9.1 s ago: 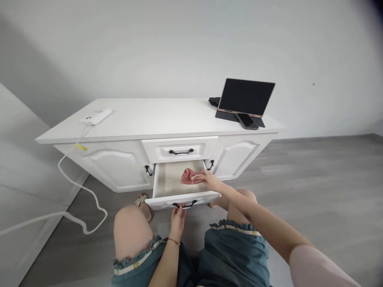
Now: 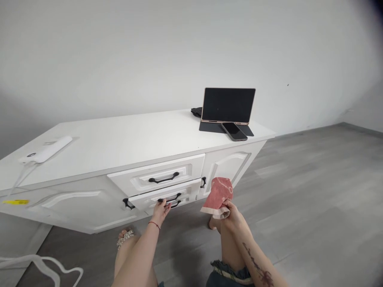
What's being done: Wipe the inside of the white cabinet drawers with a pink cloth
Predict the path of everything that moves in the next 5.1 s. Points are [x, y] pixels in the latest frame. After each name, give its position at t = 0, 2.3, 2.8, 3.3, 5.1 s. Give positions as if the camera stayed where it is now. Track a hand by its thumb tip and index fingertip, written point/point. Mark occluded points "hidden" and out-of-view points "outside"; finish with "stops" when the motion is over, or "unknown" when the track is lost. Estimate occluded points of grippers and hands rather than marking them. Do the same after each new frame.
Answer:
pink cloth: hidden hidden hidden [273, 264] [142, 204]
white drawer with black handle: [162, 176] [161, 176] [163, 186] [165, 205] [164, 242]
left hand: [167, 199]/[164, 202] [158, 181]/[156, 179] [159, 192]/[157, 193] [160, 213]/[156, 217] [163, 248]/[158, 251]

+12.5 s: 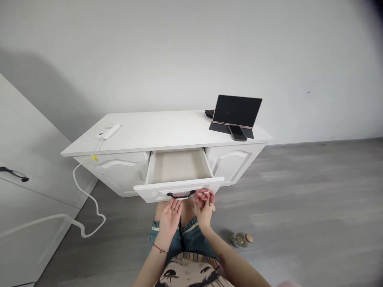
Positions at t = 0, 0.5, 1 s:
left hand: [172, 203]/[173, 198] [154, 210]/[153, 208] [164, 209]/[163, 206]

